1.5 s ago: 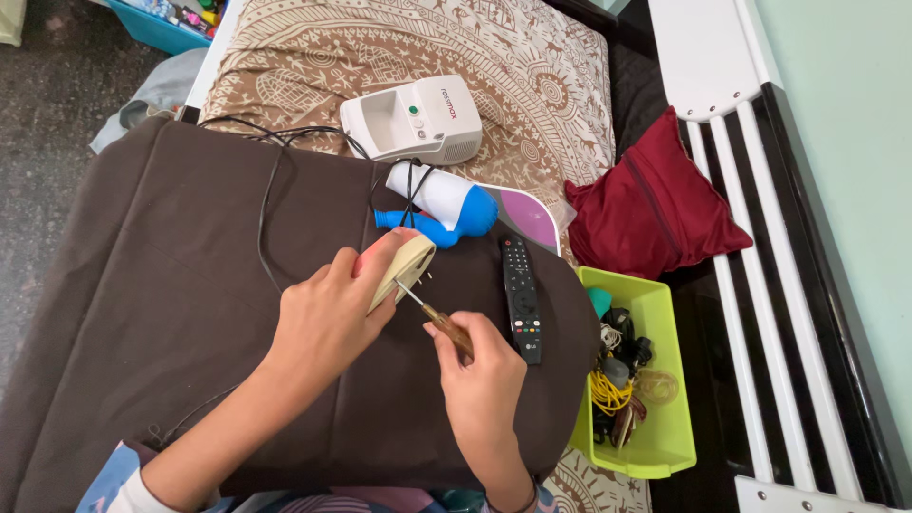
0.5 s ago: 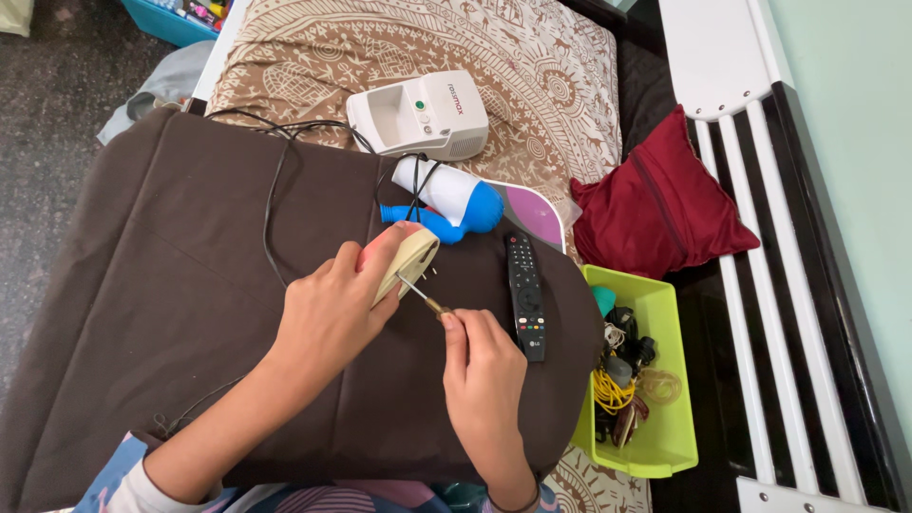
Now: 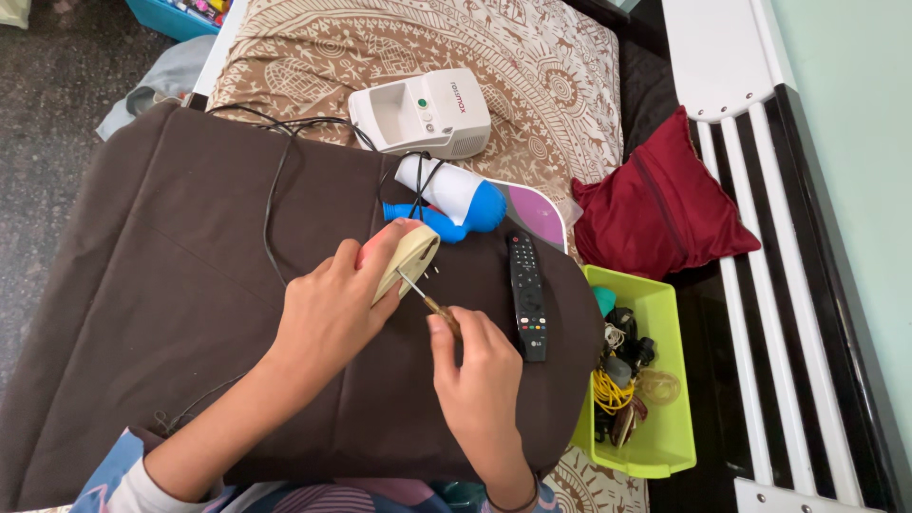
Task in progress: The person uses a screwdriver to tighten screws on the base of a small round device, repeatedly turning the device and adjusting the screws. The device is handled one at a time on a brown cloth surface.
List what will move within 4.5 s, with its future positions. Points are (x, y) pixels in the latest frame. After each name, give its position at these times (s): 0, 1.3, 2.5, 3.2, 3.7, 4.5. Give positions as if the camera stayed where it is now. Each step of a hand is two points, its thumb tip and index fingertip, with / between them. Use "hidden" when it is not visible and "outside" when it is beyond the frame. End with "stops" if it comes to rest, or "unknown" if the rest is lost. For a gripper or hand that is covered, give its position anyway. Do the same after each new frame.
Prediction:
round pink and cream extension cord reel: (402, 261) (401, 261) (384, 267) (388, 268) stops
screwdriver with brown handle: (436, 308) (427, 310) (410, 300) (407, 301) (415, 306) (418, 305)
left hand: (396, 285)/(401, 222) (394, 287)/(396, 222) (378, 281)/(369, 209) (378, 280)/(373, 207) (386, 283)/(388, 217) (389, 287)/(390, 220)
right hand: (434, 317)/(446, 314) (412, 324)/(436, 310) (413, 313)/(422, 295) (414, 311)/(422, 298) (408, 319)/(429, 305) (421, 319)/(433, 320)

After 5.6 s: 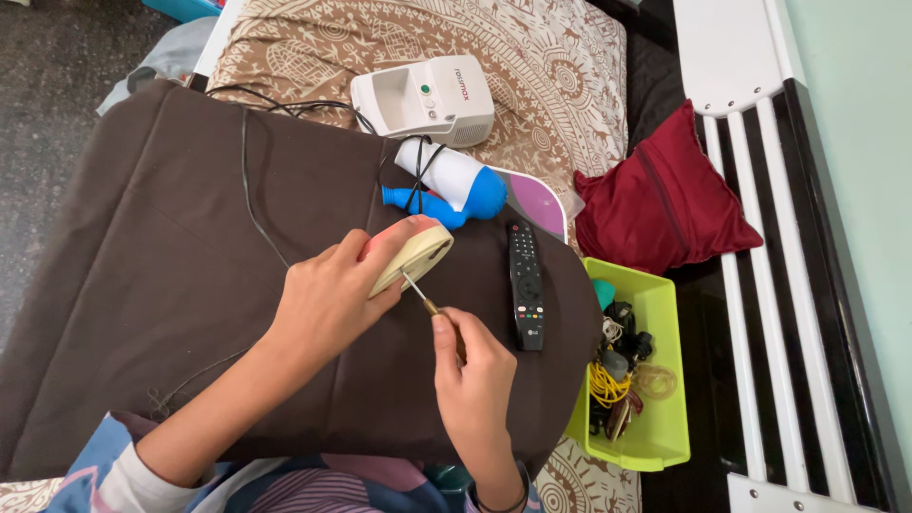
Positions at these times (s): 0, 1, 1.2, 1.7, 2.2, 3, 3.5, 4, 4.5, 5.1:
round pink and cream extension cord reel: (408, 258) (332, 251) (326, 245) (311, 223) (308, 214) (302, 213) (301, 211) (295, 210) (287, 209) (289, 224)
screwdriver with brown handle: (433, 309) (422, 330) (387, 319) (459, 300) (574, 256) (567, 259) (568, 259) (578, 253) (401, 297) (398, 305)
left hand: (398, 283)/(414, 221) (323, 297)/(343, 252) (331, 281)/(299, 240) (323, 259)/(278, 222) (321, 244)/(278, 202) (315, 242)/(272, 201) (315, 238)/(270, 199) (309, 236)/(263, 195) (303, 234)/(255, 206) (308, 244)/(251, 217)
right hand: (437, 318)/(443, 313) (407, 337)/(417, 334) (393, 327)/(389, 304) (469, 313)/(477, 297) (568, 245)/(576, 240) (559, 262)/(568, 264) (560, 261)/(562, 254) (562, 256)/(566, 243) (397, 308)/(402, 293) (394, 312)/(400, 297)

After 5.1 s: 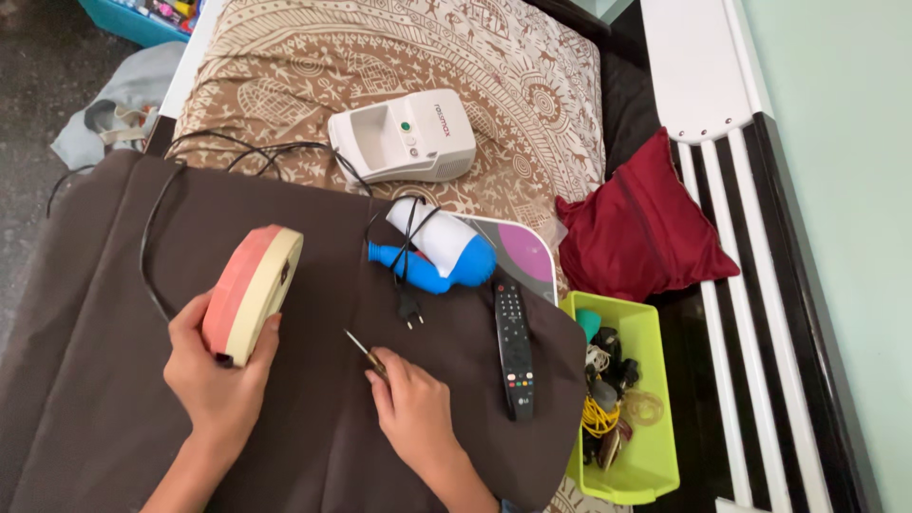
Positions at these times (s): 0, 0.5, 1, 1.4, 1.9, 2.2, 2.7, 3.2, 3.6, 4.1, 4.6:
round pink and cream extension cord reel: (254, 294) (298, 317) (372, 359) (374, 385) (371, 361) (364, 362) (365, 364) (363, 363) (364, 360) (363, 361) (391, 364)
screwdriver with brown handle: (376, 363) (403, 348) (473, 341) (472, 359) (424, 364) (420, 372) (439, 377) (432, 375) (428, 375) (410, 363) (453, 387)
left hand: (276, 312)/(211, 291) (292, 332)/(252, 290) (355, 375)/(342, 331) (377, 376)/(359, 328) (378, 354)/(344, 312) (374, 354)/(339, 311) (373, 356)/(337, 313) (369, 352)/(333, 312) (369, 350)/(332, 313) (370, 352)/(334, 312) (393, 379)/(376, 336)
right hand: (372, 371)/(378, 354) (390, 351)/(399, 353) (423, 364)/(445, 352) (423, 389)/(449, 370) (424, 378)/(429, 362) (418, 389)/(428, 358) (443, 387)/(453, 372) (436, 382)/(445, 367) (433, 384)/(443, 369) (415, 371)/(426, 355) (468, 391)/(449, 400)

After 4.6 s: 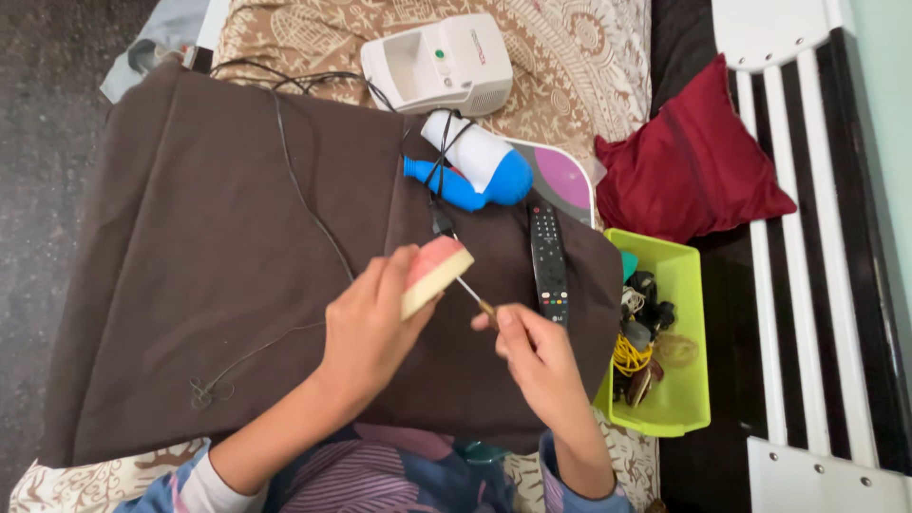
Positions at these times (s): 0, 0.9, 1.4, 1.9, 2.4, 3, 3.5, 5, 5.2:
round pink and cream extension cord reel: (428, 279) (430, 283) (409, 271) (395, 262) (397, 266) (436, 271) (439, 262) (399, 340) (388, 351)
screwdriver with brown handle: (487, 308) (500, 296) (462, 277) (435, 273) (434, 275) (475, 300) (487, 288) (468, 264) (464, 272)
left hand: (428, 296)/(413, 250) (427, 301)/(412, 255) (412, 268)/(380, 222) (400, 260)/(365, 220) (403, 264)/(367, 224) (434, 284)/(437, 219) (437, 283)/(450, 229) (420, 329)/(437, 307) (415, 329)/(436, 311)
right hand: (502, 311)/(482, 321) (500, 300)/(520, 278) (473, 282)/(461, 301) (447, 284)/(444, 311) (445, 286)/(442, 314) (483, 296)/(484, 332) (488, 291)/(506, 311) (464, 262)/(501, 247) (462, 264)/(499, 249)

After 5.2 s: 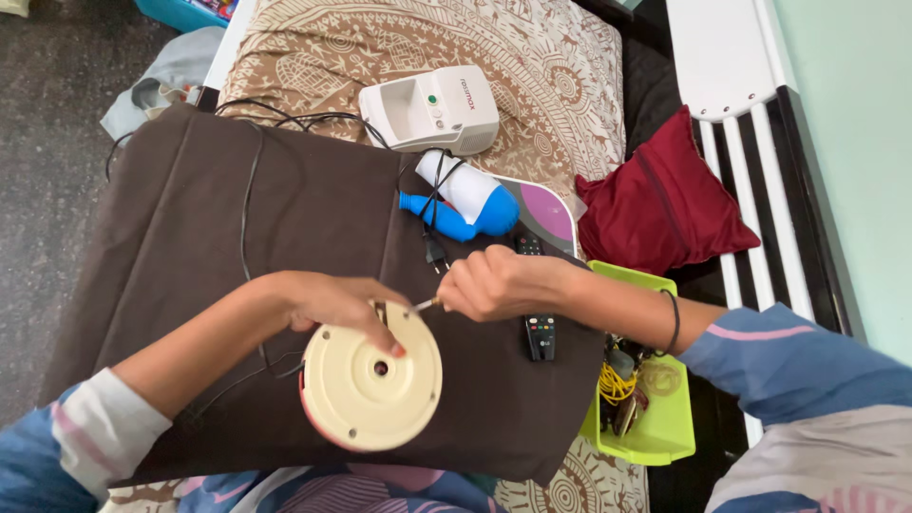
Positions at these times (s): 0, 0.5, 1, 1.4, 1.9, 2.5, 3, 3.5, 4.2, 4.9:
round pink and cream extension cord reel: (372, 375) (401, 259) (403, 266) (402, 265) (407, 269) (402, 367) (360, 443) (396, 262) (393, 257) (399, 282)
screwdriver with brown handle: (447, 296) (419, 282) (402, 290) (412, 288) (453, 277) (450, 288) (449, 365) (400, 275) (412, 279) (442, 266)
left hand: (399, 352)/(420, 336) (399, 257)/(376, 200) (404, 263)/(375, 211) (404, 266)/(378, 215) (414, 281)/(409, 222) (418, 346)/(422, 302) (388, 431)/(425, 405) (395, 257)/(367, 207) (393, 259)/(374, 215) (408, 275)/(403, 222)
right hand: (445, 289)/(480, 275) (427, 289)/(434, 324) (403, 295)/(412, 330) (413, 296)/(424, 322) (451, 285)/(465, 291) (456, 288)/(491, 274) (451, 349)/(475, 340) (402, 282)/(414, 307) (410, 286)/(432, 310) (439, 279)/(467, 277)

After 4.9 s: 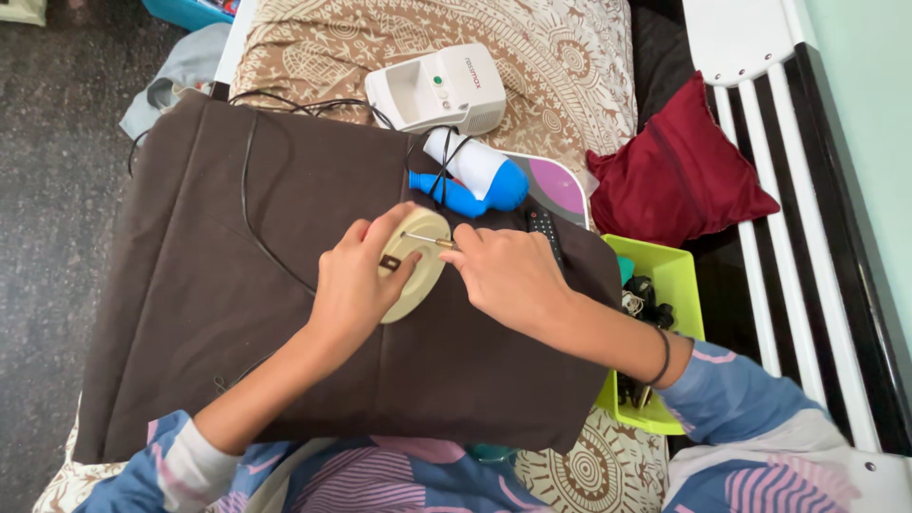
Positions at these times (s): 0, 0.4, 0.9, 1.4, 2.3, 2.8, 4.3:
round pink and cream extension cord reel: (408, 264) (401, 311) (409, 296) (413, 268) (421, 257) (430, 249) (413, 282)
screwdriver with brown handle: (449, 245) (447, 258) (472, 262) (424, 285) (433, 287) (462, 286) (464, 239)
left hand: (416, 256)/(408, 204) (417, 295)/(416, 253) (421, 288)/(423, 238) (411, 267)/(389, 217) (423, 261)/(402, 215) (433, 269)/(428, 224) (425, 269)/(421, 216)
right hand: (446, 258)/(474, 255) (458, 259)/(475, 255) (467, 276)/(489, 270) (433, 299)/(427, 322) (443, 299)/(439, 317) (466, 286)/(469, 317) (473, 235)/(506, 235)

